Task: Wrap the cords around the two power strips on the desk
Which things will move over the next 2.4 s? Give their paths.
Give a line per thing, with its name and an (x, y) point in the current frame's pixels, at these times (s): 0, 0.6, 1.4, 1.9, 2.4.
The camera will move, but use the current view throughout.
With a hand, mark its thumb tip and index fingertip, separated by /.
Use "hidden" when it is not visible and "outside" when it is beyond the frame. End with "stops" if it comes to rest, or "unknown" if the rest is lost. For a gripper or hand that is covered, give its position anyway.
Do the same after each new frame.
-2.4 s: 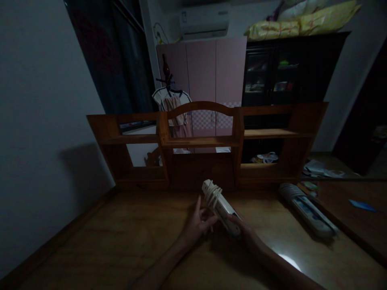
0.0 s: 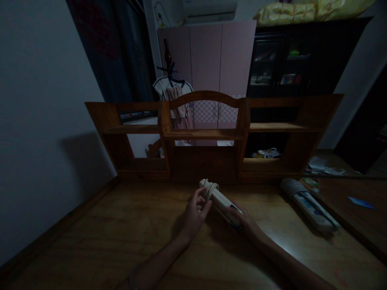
cream power strip with cream cord: (222, 202) (219, 206) (218, 205) (228, 195) (220, 201)
left hand: (210, 201)/(206, 190) (208, 202)/(213, 194) (188, 186)/(190, 184) (211, 204)/(209, 195) (212, 208)/(212, 195)
right hand: (230, 206)/(224, 201) (226, 215)/(220, 205) (231, 217)/(224, 203) (243, 205)/(232, 203) (230, 216)/(224, 201)

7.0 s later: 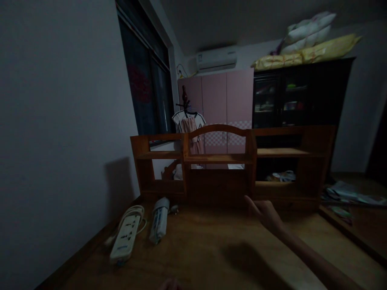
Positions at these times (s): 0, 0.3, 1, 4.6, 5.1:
white power strip with grey cord: (159, 221) (159, 221) (161, 214) (212, 232) (211, 233)
right hand: (247, 201)/(253, 217) (274, 223)/(276, 240) (267, 227)/(273, 248) (237, 184)/(236, 185) (244, 179)/(242, 182)

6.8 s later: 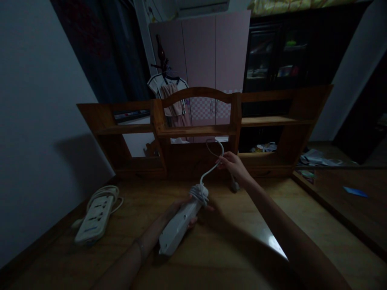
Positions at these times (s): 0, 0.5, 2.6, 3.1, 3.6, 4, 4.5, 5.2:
white power strip with grey cord: (183, 220) (182, 217) (181, 212) (180, 212) (180, 216) (179, 217) (181, 208) (178, 201)
left hand: (191, 195)/(204, 209) (192, 191)/(205, 200) (187, 188)/(201, 195) (182, 182)/(198, 190) (185, 185)/(202, 198) (185, 185)/(201, 199) (185, 184)/(196, 186) (177, 183)/(182, 186)
right hand: (219, 156)/(221, 158) (230, 152)/(234, 150) (224, 162)/(228, 168) (220, 160)/(222, 161) (211, 177)/(210, 177) (207, 199)/(204, 201) (221, 158)/(222, 164) (249, 142)/(249, 142)

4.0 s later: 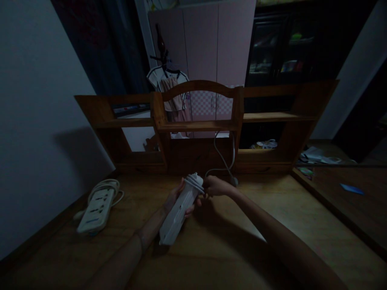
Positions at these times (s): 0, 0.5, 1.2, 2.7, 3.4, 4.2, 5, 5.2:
white power strip with grey cord: (180, 210) (181, 202) (179, 195) (181, 198) (181, 226) (187, 219) (197, 210) (197, 207)
left hand: (185, 179)/(201, 193) (185, 178)/(197, 180) (177, 177)/(182, 181) (184, 180)/(191, 181) (188, 212)/(203, 218) (189, 209)/(210, 208) (200, 210)/(208, 208) (202, 202)/(207, 201)
right hand: (207, 193)/(204, 195) (222, 153)/(223, 159) (251, 138)/(251, 138) (228, 170)/(227, 166) (207, 197)/(200, 197) (211, 172)/(210, 171) (218, 169)/(218, 169) (217, 172)/(220, 173)

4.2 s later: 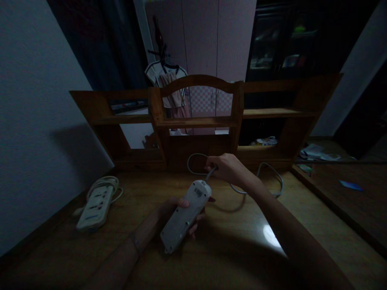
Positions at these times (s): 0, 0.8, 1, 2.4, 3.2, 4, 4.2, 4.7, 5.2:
white power strip with grey cord: (186, 215) (195, 206) (196, 204) (192, 200) (191, 200) (193, 202) (185, 195) (177, 194) (176, 204)
left hand: (188, 205)/(209, 204) (198, 206)/(207, 204) (200, 199)/(206, 197) (197, 192)/(201, 180) (199, 189)/(202, 179) (199, 188)/(204, 188) (188, 179)/(195, 186) (182, 177)/(190, 181) (179, 190)/(193, 201)
right hand: (210, 168)/(208, 168) (217, 166)/(217, 165) (216, 168)/(219, 170) (206, 164)/(209, 167) (213, 162)/(215, 164) (204, 172)/(203, 173) (200, 181)/(196, 181) (196, 179)/(194, 182) (198, 194)/(208, 199)

